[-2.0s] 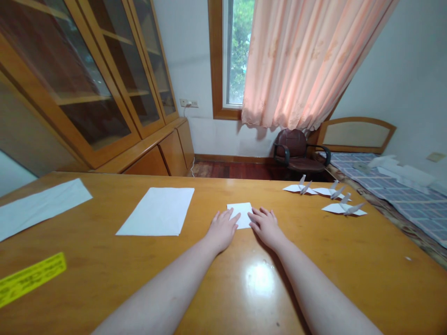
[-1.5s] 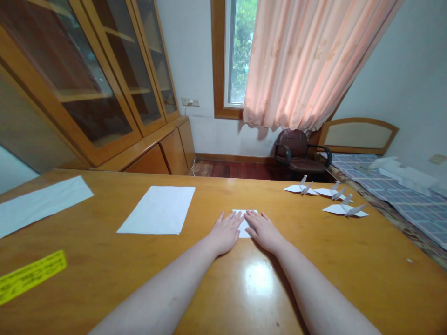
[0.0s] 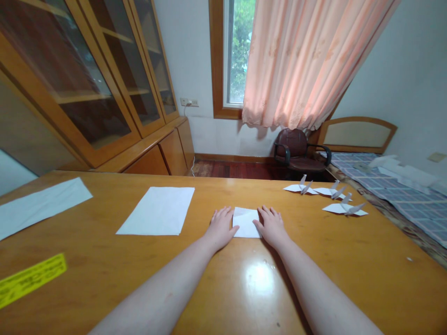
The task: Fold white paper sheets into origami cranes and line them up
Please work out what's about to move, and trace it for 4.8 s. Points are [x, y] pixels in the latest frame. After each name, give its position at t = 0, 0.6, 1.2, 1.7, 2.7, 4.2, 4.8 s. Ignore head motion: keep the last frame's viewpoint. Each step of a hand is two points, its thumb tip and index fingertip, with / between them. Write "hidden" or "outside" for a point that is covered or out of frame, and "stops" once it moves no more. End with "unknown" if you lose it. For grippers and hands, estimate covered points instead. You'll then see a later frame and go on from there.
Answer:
white square origami paper: [246, 222] [250, 233] [241, 209] [242, 213] [243, 218] [243, 205] [244, 205]
left hand: [238, 226]/[235, 213] [238, 228]/[239, 230] [241, 228]/[242, 228] [242, 236]/[246, 236] [223, 211]/[219, 200] [227, 219]/[227, 207] [225, 216]/[215, 201]
right hand: [255, 220]/[259, 209] [256, 218]/[259, 209] [262, 213]/[257, 213] [260, 216]/[261, 213] [264, 211]/[260, 212] [262, 217]/[262, 210] [262, 216]/[270, 208]

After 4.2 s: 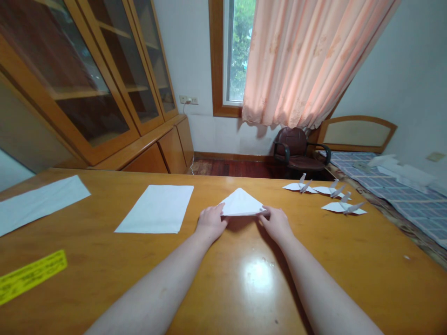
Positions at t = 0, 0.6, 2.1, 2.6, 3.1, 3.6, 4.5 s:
left hand: [226, 218]/[226, 205] [224, 214]/[214, 200] [240, 232]/[233, 211] [228, 222]/[207, 209] [224, 215]/[220, 200] [223, 215]/[221, 197] [225, 222]/[231, 209]
right hand: [261, 215]/[261, 208] [261, 214]/[269, 207] [246, 229]/[250, 211] [249, 226]/[250, 211] [254, 219]/[257, 208] [263, 214]/[266, 200] [256, 225]/[254, 208]

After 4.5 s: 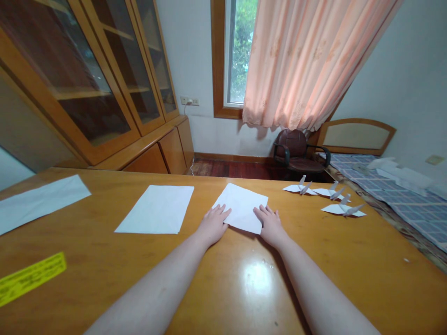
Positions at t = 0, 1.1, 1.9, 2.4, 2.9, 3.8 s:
left hand: [225, 223]/[231, 210] [223, 222]/[234, 211] [222, 211]/[215, 195] [218, 214]/[213, 197] [241, 236]/[244, 218] [241, 235]/[240, 216]
right hand: [256, 226]/[254, 209] [258, 217]/[254, 218] [261, 215]/[263, 206] [261, 218]/[266, 206] [261, 218]/[267, 207] [241, 236]/[243, 216]

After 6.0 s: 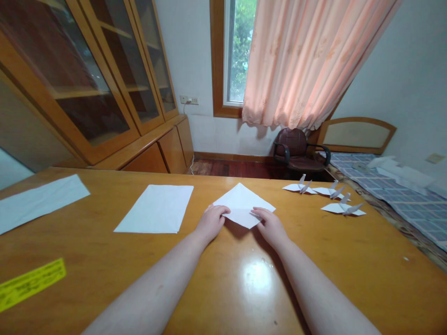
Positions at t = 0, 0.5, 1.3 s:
left hand: [222, 217]/[231, 214] [234, 233]/[239, 216] [220, 211]/[213, 202]
right hand: [258, 221]/[250, 213] [253, 232]/[245, 218] [246, 235]/[241, 224]

